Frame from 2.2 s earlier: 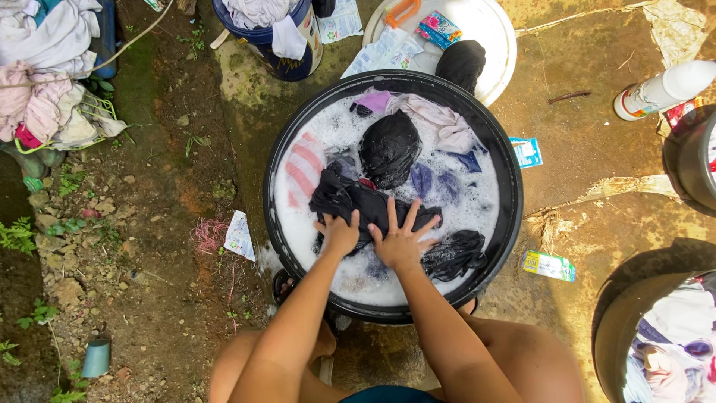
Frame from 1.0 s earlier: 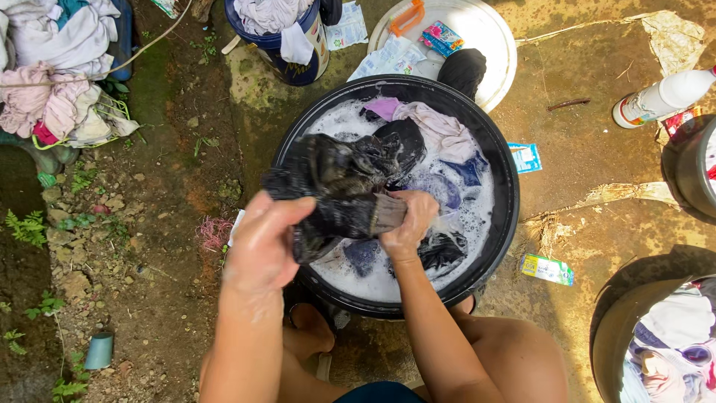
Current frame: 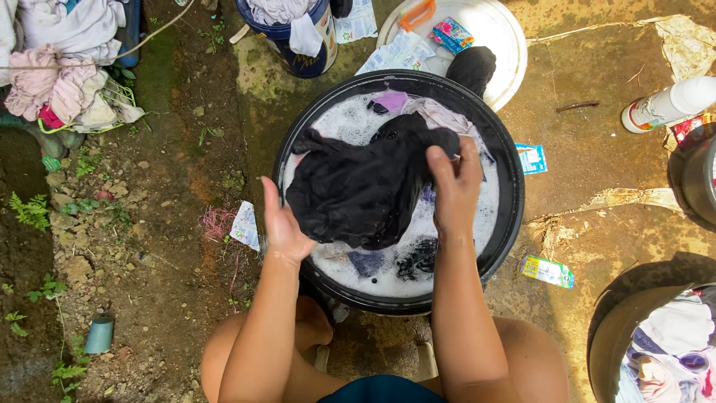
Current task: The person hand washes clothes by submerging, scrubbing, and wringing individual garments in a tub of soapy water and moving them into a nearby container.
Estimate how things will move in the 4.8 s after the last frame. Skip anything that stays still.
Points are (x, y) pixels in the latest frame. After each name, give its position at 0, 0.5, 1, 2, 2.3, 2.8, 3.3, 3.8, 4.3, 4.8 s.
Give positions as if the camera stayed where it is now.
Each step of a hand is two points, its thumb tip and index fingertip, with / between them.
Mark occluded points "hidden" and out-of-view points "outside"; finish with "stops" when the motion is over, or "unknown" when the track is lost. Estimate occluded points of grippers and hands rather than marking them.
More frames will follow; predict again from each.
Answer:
dark gray-black garment: (360, 188) (334, 179) (386, 179) (335, 204) (365, 202) (373, 200) (367, 225) (360, 204) (334, 194) (375, 205)
left hand: (271, 181)/(342, 174) (214, 171)/(307, 145) (381, 187)/(379, 207) (336, 198)/(344, 195) (366, 184)/(374, 198) (358, 209)/(349, 210) (365, 242)/(362, 244) (365, 212)/(363, 214) (265, 176)/(290, 162) (327, 169)/(350, 170)
right hand: (428, 147)/(441, 147) (378, 210)/(384, 195) (395, 188)/(394, 199) (330, 202)/(340, 210) (364, 204)/(367, 204) (376, 214)/(405, 188) (379, 243)/(394, 224) (376, 224)/(370, 206) (390, 219)/(393, 198) (403, 234)/(400, 186)

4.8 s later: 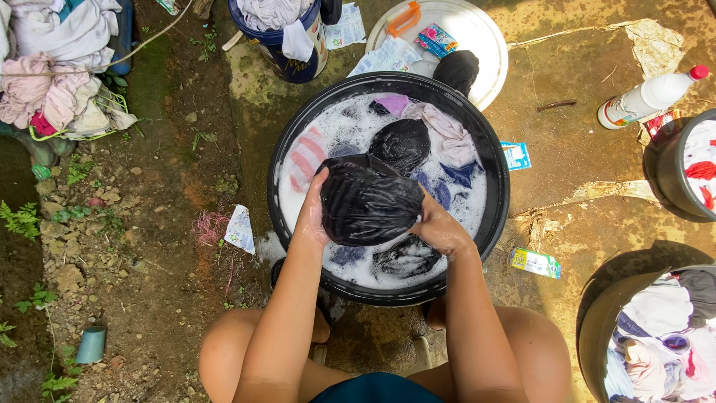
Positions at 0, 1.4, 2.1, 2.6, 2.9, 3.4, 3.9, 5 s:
dark gray-black garment: (369, 201) (355, 219) (507, 249) (636, 274) (619, 378) stops
black garment: (405, 260) (405, 260) (405, 260) (405, 260) (452, 265) (478, 253) (350, 178) (369, 174)
left hand: (323, 166)/(345, 168) (382, 171)/(387, 190) (416, 186)/(403, 198) (475, 197)/(463, 198) (432, 254)/(421, 229) (417, 212)/(415, 214) (270, 121)/(279, 128) (224, 147)/(227, 144)
right hand: (397, 226)/(393, 181) (356, 210)/(368, 209) (351, 249)/(354, 245) outside outside (471, 207)/(467, 192) (395, 169)/(378, 159) (512, 119)/(505, 127)

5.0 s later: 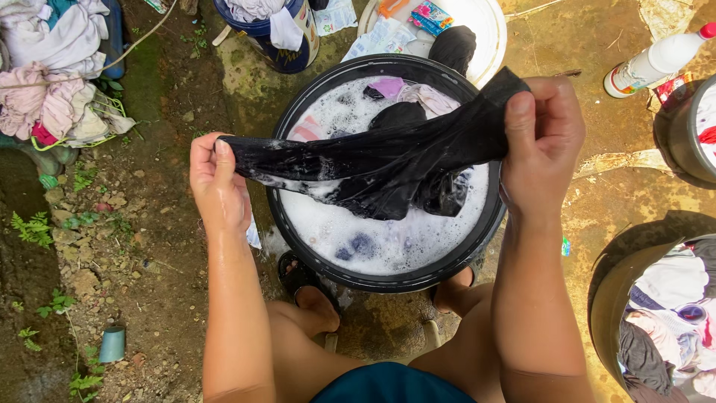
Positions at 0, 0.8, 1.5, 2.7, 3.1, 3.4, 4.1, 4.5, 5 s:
black garment: (375, 162) (364, 199) (386, 158) (375, 184) (380, 198) (378, 209) (363, 189) (372, 207) (360, 204)
left hand: (227, 146)/(230, 143) (376, 240)/(358, 208) (386, 162)/(385, 148) (315, 176)/(306, 182) (351, 228)/(355, 213) (352, 227)/(349, 213) (302, 181)/(309, 177) (352, 244)/(359, 204) (362, 260)/(356, 238)
right hand: (522, 93)/(514, 103) (389, 253)/(394, 225) (402, 186)/(392, 173) (432, 161)/(448, 162) (396, 226)/(401, 220) (400, 194)/(399, 196) (435, 184)/(423, 167) (391, 217)/(387, 193) (381, 237)/(387, 228)

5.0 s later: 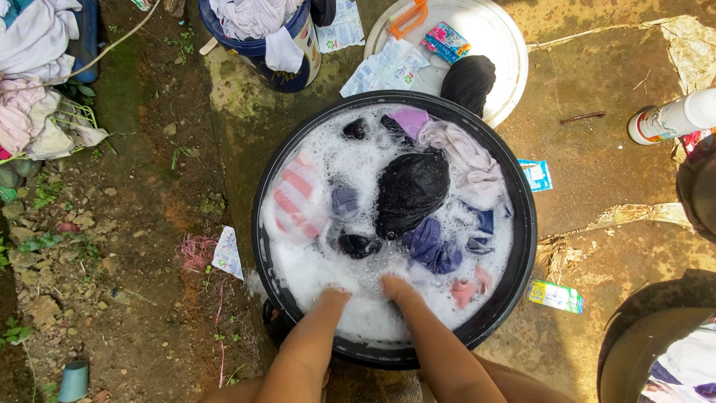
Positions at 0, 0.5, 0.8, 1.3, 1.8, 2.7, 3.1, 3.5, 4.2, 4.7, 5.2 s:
black garment: (358, 244) (370, 251) (313, 262) (352, 248) (351, 234) (360, 246) (348, 214) (366, 237) (333, 258) (365, 251) (351, 227)
left hand: (357, 306)/(352, 279) (374, 260)/(380, 247) (259, 266)/(290, 236) (351, 232)/(355, 250) (321, 244)/(319, 237) (362, 241)/(371, 252) (357, 249)/(341, 250) (381, 307)/(367, 289) (262, 275)/(296, 245) (367, 239)/(371, 251) (310, 235)/(330, 230)
right hand: (378, 280)/(385, 268) (375, 259)/(380, 221) (360, 277)/(367, 237) (348, 262)/(352, 265) (404, 211)/(410, 195) (365, 262)/(369, 273) (399, 246)/(414, 251) (386, 296)/(393, 295) (370, 250)/(384, 234) (380, 232)/(385, 241) (398, 212)/(407, 197)

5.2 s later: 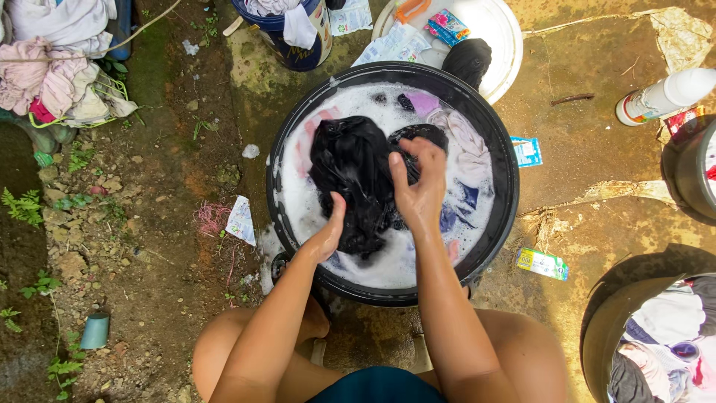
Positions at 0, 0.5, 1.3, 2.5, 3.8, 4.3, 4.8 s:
black garment: (354, 179) (341, 184) (356, 189) (360, 207) (360, 192) (393, 224) (367, 214)
left hand: (318, 186)/(336, 192) (278, 182)/(320, 182) (292, 177)/(303, 178) (374, 202)/(368, 213) (304, 170)/(317, 195) (378, 263)/(364, 265) (369, 203)/(355, 218)
right hand: (393, 157)/(402, 147) (339, 226)/(352, 214) (431, 182)/(442, 181) (371, 207)/(369, 192) (430, 187)/(441, 187) (384, 246)/(391, 252) (383, 233)/(382, 197)

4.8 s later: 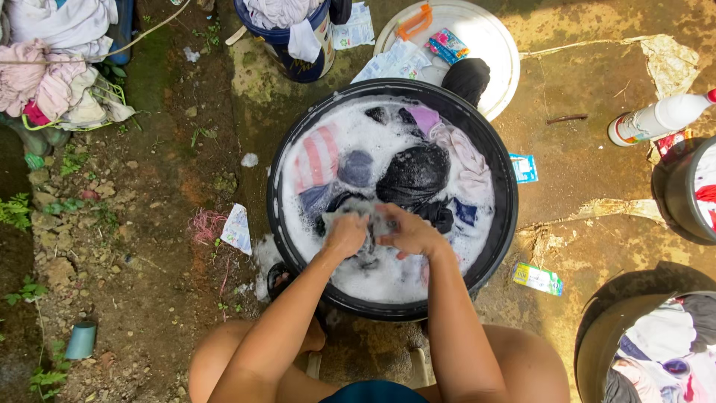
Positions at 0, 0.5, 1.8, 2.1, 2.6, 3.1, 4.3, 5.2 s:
black garment: (364, 224) (329, 229) (374, 230) (378, 197) (367, 236) (408, 196) outside hidden
navy blue garment: hidden (442, 236) (442, 236) (442, 236) (442, 236) hidden (454, 246) (371, 224)
left hand: (365, 214)/(351, 228) (244, 196)/(274, 192) (347, 199)/(369, 200) (314, 190)/(343, 172) (395, 206)/(394, 222) (387, 153)/(402, 178) (407, 213)/(390, 200) (324, 233)/(318, 200)
right hand: (380, 243)/(378, 207) (382, 224)/(383, 194) (383, 205)/(380, 187) (421, 182)/(407, 179) (339, 267)/(349, 268) (392, 210)/(408, 215) (576, 256)/(571, 251) (397, 212)/(400, 200)

